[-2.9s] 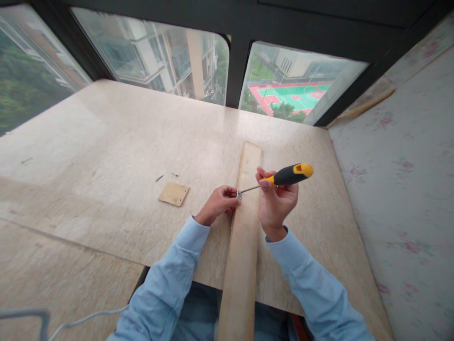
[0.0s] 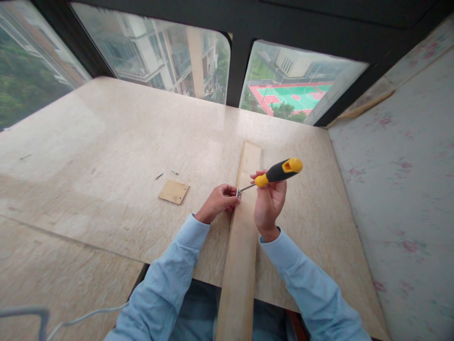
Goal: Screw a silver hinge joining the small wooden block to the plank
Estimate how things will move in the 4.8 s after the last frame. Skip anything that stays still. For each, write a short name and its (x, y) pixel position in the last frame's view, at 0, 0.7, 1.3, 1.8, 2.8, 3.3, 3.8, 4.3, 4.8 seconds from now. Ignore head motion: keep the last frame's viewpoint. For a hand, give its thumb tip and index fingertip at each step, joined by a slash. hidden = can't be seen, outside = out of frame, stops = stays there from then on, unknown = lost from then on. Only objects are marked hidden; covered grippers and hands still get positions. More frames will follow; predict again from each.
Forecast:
yellow and black screwdriver: (275, 174) (289, 165) (251, 182) (242, 183) (246, 167) (195, 165) (191, 160) (253, 173) (282, 194)
small metal screw: hidden hidden hidden (238, 196) (237, 185) (194, 181) (181, 179) stops
right hand: (261, 183)/(265, 174) (279, 178)/(272, 171) (242, 187)/(248, 194) (241, 190)/(244, 191) (242, 178)/(244, 180) (201, 178)/(202, 179) (195, 171)/(196, 171) (236, 178)/(241, 177) (263, 194)/(267, 193)

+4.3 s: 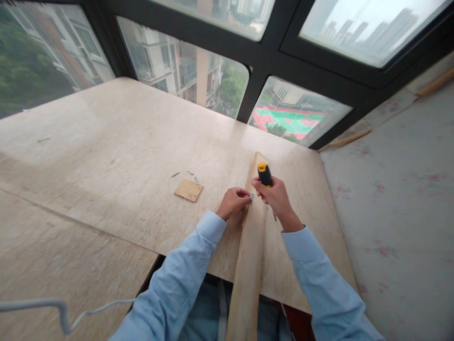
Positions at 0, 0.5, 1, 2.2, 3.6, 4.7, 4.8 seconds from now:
yellow and black screwdriver: (266, 179) (289, 199) (296, 204) (288, 218) (278, 219) (293, 212) (297, 210)
left hand: (250, 200)/(250, 197) (253, 202)/(249, 192) (251, 202)/(250, 193) (248, 203)/(250, 196) (249, 211)/(255, 199) stops
right hand: (252, 181)/(254, 182) (274, 197)/(274, 198) (284, 197)/(282, 201) (277, 211)/(275, 214) (269, 212)/(268, 214) (286, 217)/(287, 207) (291, 215)/(293, 205)

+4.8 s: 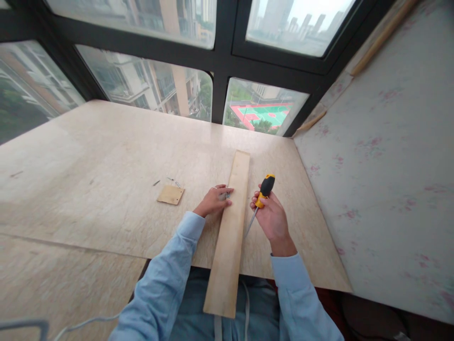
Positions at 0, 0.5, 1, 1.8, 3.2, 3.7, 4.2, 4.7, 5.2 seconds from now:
yellow and black screwdriver: (265, 192) (266, 182) (260, 178) (260, 176) (258, 177) (249, 184) (257, 188) (257, 179) (254, 172)
left hand: (230, 203)/(233, 190) (231, 203)/(227, 181) (230, 203)/(227, 189) (231, 206)/(225, 196) (234, 203)/(233, 199) stops
right hand: (259, 198)/(261, 189) (257, 187)/(265, 180) (251, 183)/(257, 175) (252, 180)/(258, 174) (248, 182)/(254, 176) (249, 182)/(255, 164) (240, 185)/(253, 173) (244, 180)/(257, 170) (246, 179)/(255, 165)

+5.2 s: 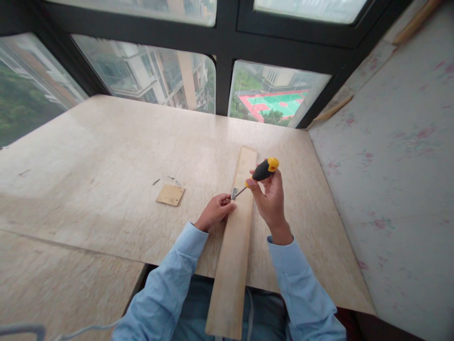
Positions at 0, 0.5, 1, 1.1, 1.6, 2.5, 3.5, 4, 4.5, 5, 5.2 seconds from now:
right hand: (250, 182)/(262, 165) (249, 183)/(252, 168) (246, 183)/(251, 173) (247, 185)/(253, 167) (245, 183)/(252, 175) (246, 185)/(263, 174) (250, 181)/(269, 170) (252, 179)/(272, 163) (248, 181)/(271, 162) (258, 179)/(265, 164) (250, 180)/(271, 169)

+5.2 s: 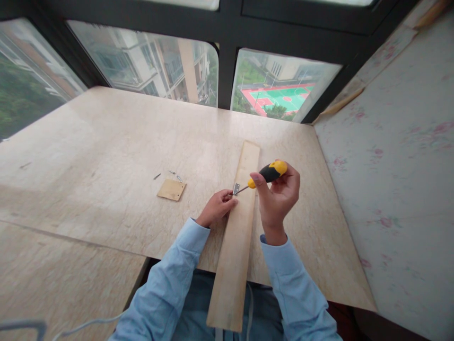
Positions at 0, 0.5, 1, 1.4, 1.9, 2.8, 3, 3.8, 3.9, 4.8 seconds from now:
right hand: (253, 175)/(276, 165) (257, 179)/(276, 168) (257, 180)/(272, 165) (265, 182)/(272, 168) (257, 181)/(273, 167) (261, 180)/(275, 165) (261, 177)/(281, 174) (263, 181)/(269, 165) (262, 180)/(265, 164) (260, 177)/(277, 172)

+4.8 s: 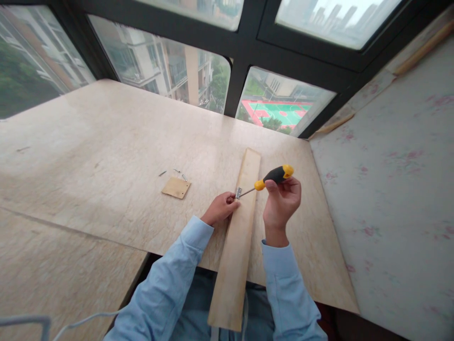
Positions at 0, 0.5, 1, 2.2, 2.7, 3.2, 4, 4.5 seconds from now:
right hand: (267, 181)/(282, 178) (263, 181)/(279, 174) (282, 182)/(271, 174) (278, 184)/(275, 177) (274, 182)/(275, 177) (268, 182)/(278, 179) (284, 184)/(278, 169) (285, 183)/(275, 173)

